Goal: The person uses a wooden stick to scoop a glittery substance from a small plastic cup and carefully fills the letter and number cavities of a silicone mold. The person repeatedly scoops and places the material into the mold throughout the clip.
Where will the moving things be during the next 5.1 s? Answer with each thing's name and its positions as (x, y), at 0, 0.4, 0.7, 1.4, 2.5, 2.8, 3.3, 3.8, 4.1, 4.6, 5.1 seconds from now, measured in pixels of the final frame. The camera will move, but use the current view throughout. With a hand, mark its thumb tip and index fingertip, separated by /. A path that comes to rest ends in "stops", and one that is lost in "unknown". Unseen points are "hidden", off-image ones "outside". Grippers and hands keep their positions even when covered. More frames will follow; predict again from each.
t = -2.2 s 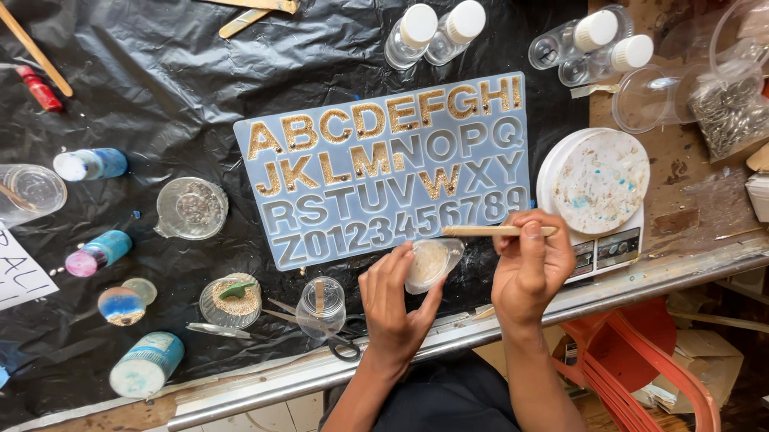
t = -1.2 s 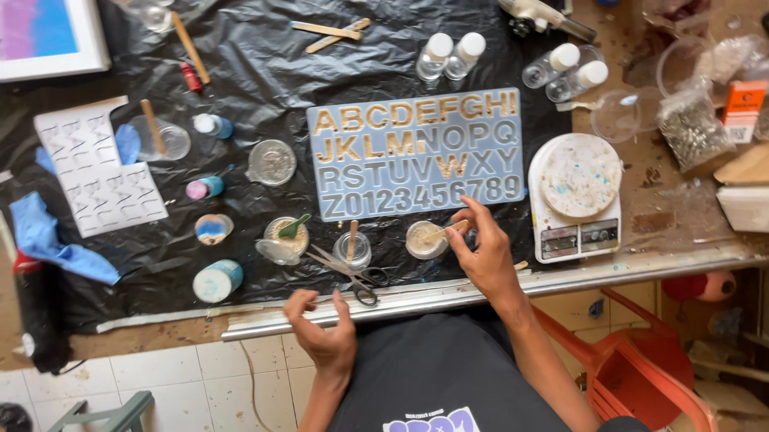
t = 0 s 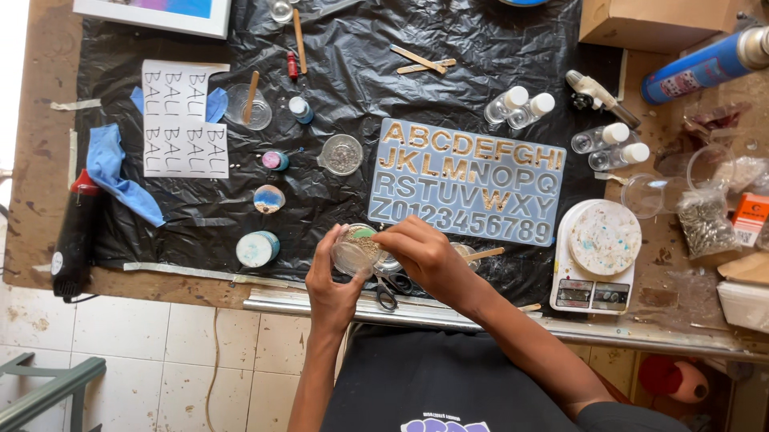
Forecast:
clear flip-lid tub of sandy granules: (358, 250) (408, 252) (417, 253) (417, 254) (400, 255) (399, 256) (420, 266) (404, 283) (344, 260) (322, 219) (322, 216)
small green spoon: (364, 234) (429, 250) (446, 256) (476, 258) (493, 266) (491, 266) (482, 275) (424, 269) (345, 246) (323, 205) (322, 204)
left hand: (371, 265)/(334, 223) (414, 268)/(398, 257) (422, 272)/(408, 264) (426, 273)/(406, 266) (409, 273)/(384, 268) (408, 274)/(383, 270) (424, 285)/(405, 279) (414, 299)/(386, 291) (367, 271)/(302, 246) (347, 228)/(287, 202) (448, 316)/(441, 273)
right hand: (384, 242)/(373, 244) (445, 252)/(437, 251) (465, 251)/(455, 252) (500, 252)/(487, 253) (508, 265)/(499, 263) (507, 266)/(498, 265) (507, 272)/(495, 270) (416, 273)/(425, 231) (501, 262)/(508, 239) (474, 257)/(481, 240) (487, 262)/(481, 257)

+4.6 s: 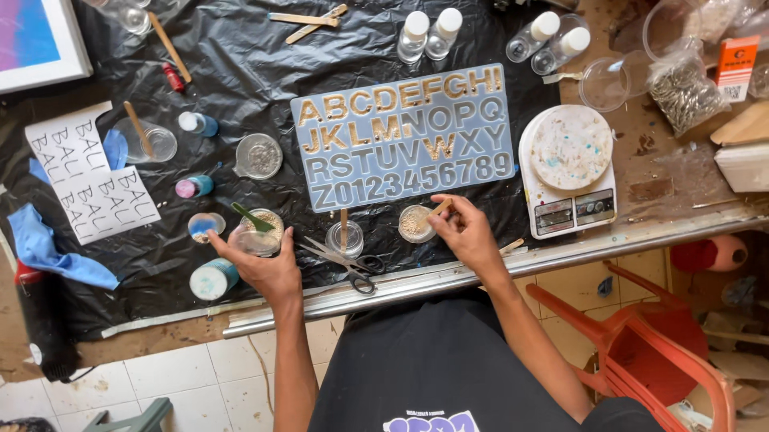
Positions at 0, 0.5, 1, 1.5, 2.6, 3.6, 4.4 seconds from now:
wooden stirring stick: (437, 210) (433, 224) (426, 227) (432, 218) (420, 231) stops
left hand: (290, 232)/(211, 230) (418, 287)/(397, 247) (421, 241)/(404, 208) stops
right hand: (430, 218)/(434, 197) (435, 222)/(430, 219) (419, 224)/(412, 223) (435, 217)/(426, 216) (421, 233)/(416, 233) stops

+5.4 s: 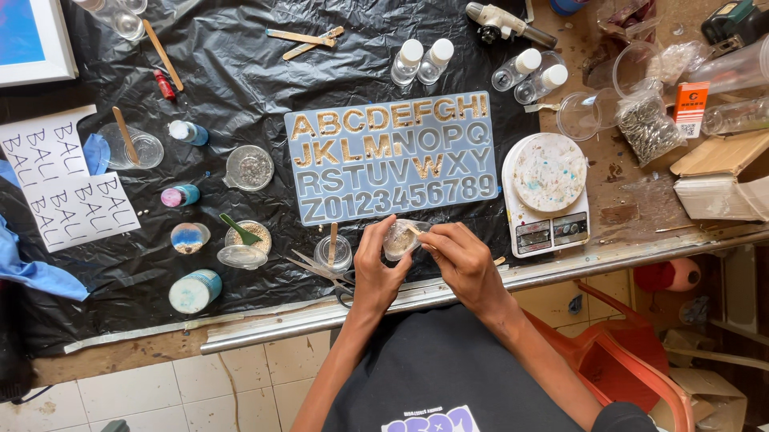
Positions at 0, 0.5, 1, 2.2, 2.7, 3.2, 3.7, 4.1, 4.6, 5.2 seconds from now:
small clear plastic mixing cup: (402, 239) (402, 238) (406, 242) (400, 249) (398, 251) (399, 254) stops
wooden stirring stick: (419, 233) (425, 231) (429, 244) (435, 247) (427, 260) (415, 264) (421, 252) (408, 264) (400, 289) (419, 253)
left hand: (407, 254)/(395, 215) (407, 254)/(388, 216) (413, 256)/(397, 219) (409, 256)/(381, 227) (412, 253)/(379, 231) (416, 259)/(381, 235) (419, 265)/(384, 232) (422, 273)/(395, 231) (414, 280)/(396, 233) (409, 279)/(397, 231)
right hand: (424, 242)/(417, 240) (433, 234)/(423, 231) (430, 239)/(421, 238) (438, 246)/(430, 245) (442, 254)/(430, 258) (423, 262)/(412, 264) (430, 255)/(420, 254) (414, 273)/(402, 276) (414, 300)/(396, 307) (438, 264)/(421, 271)

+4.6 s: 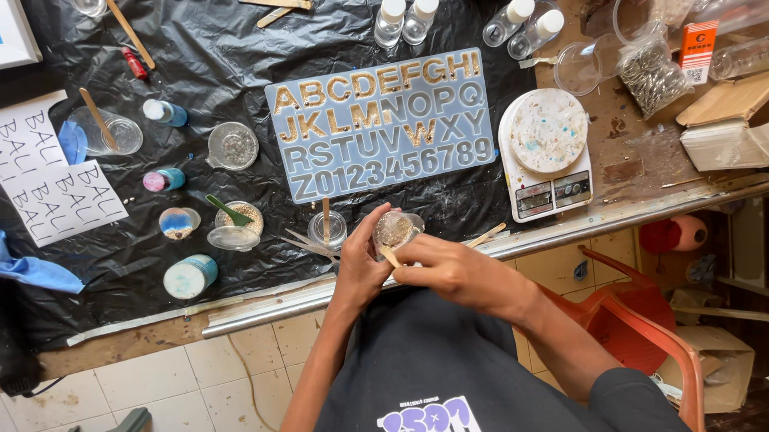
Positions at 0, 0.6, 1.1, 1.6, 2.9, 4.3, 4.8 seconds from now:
small clear plastic mixing cup: (395, 233) (394, 232) (401, 225) (401, 217) (399, 223) (394, 160) (386, 146)
wooden stirring stick: (393, 259) (411, 222) (415, 225) (414, 208) (419, 213) (429, 154) (388, 128)
left hand: (410, 252)/(388, 205) (405, 252)/(390, 203) (411, 244)/(399, 196) (411, 235)/(395, 187) (410, 241)/(394, 197) (400, 165)/(374, 140) (399, 143)/(366, 132)
right hand: (408, 270)/(390, 278) (431, 232)/(415, 240) (426, 227)/(413, 233) (428, 216)/(415, 218) (428, 223)/(421, 223) (442, 146)/(432, 157) (410, 137)/(401, 139)

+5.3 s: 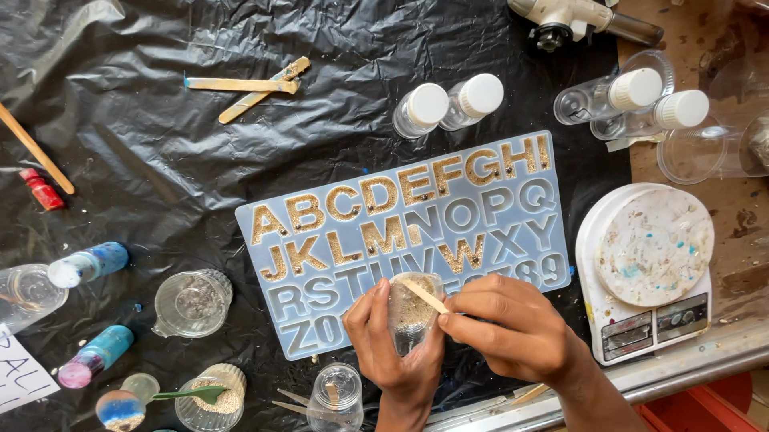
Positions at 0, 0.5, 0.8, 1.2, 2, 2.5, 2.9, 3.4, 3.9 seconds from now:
small clear plastic mixing cup: (412, 306) (418, 303) (400, 307) (395, 315) (401, 319) (404, 320) (401, 319) (421, 274) (457, 287)
wooden stirring stick: (429, 299) (478, 288) (508, 269) (438, 253) (431, 248) (433, 253) (438, 258) (517, 278) (501, 283)
left hand: (440, 296)/(385, 285) (440, 296)/(390, 284) (425, 291)/(371, 292) (425, 301)/(365, 305) (430, 303)/(370, 307) (433, 304)/(373, 309) (431, 304)/(371, 308) (444, 280)/(386, 246) (481, 285)/(435, 261)
right hand: (471, 331)/(445, 321) (508, 273)/(490, 279) (545, 264)/(526, 265) (470, 276)/(463, 266) (456, 277)/(451, 265) (455, 281)/(450, 270) (468, 288)/(462, 276) (605, 256)/(562, 262) (546, 289)/(522, 279)

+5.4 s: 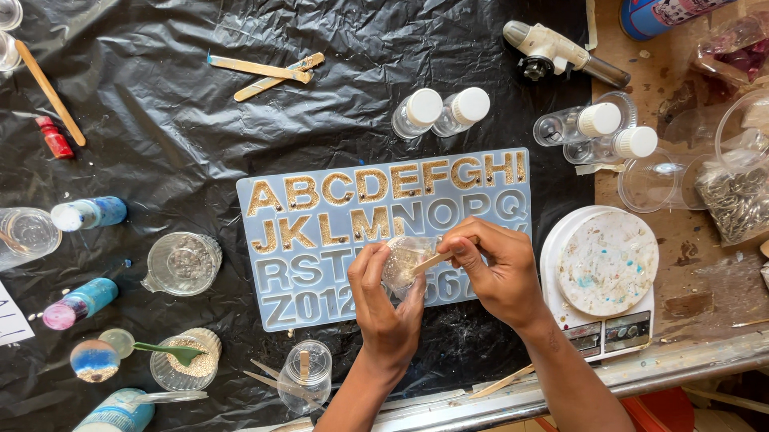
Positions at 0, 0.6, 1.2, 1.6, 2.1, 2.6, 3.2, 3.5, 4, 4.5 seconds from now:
small clear plastic mixing cup: (407, 265) (410, 261) (393, 248) (385, 246) (380, 249) (379, 255) (381, 258) (383, 256) (381, 253) (378, 251)
wooden stirring stick: (437, 258) (443, 254) (454, 226) (469, 216) (452, 224) (432, 229) (427, 228) (429, 229) (437, 229) (430, 228)
left hand: (417, 264)/(387, 250) (417, 268)/(390, 246) (412, 255)/(373, 240) (395, 253)/(369, 246) (398, 251)/(361, 249) (400, 253)/(358, 251) (404, 256)/(358, 253) (406, 255)/(359, 252) (398, 254)/(360, 252) (394, 250)/(358, 245)
right hand: (453, 242)/(442, 254) (455, 228)/(441, 246) (483, 196)/(465, 214) (501, 188)/(482, 206) (473, 210)/(459, 218) (449, 237)/(443, 238) (443, 245)/(439, 241) (445, 249)/(441, 243) (469, 236)/(458, 234) (451, 241)/(442, 243)

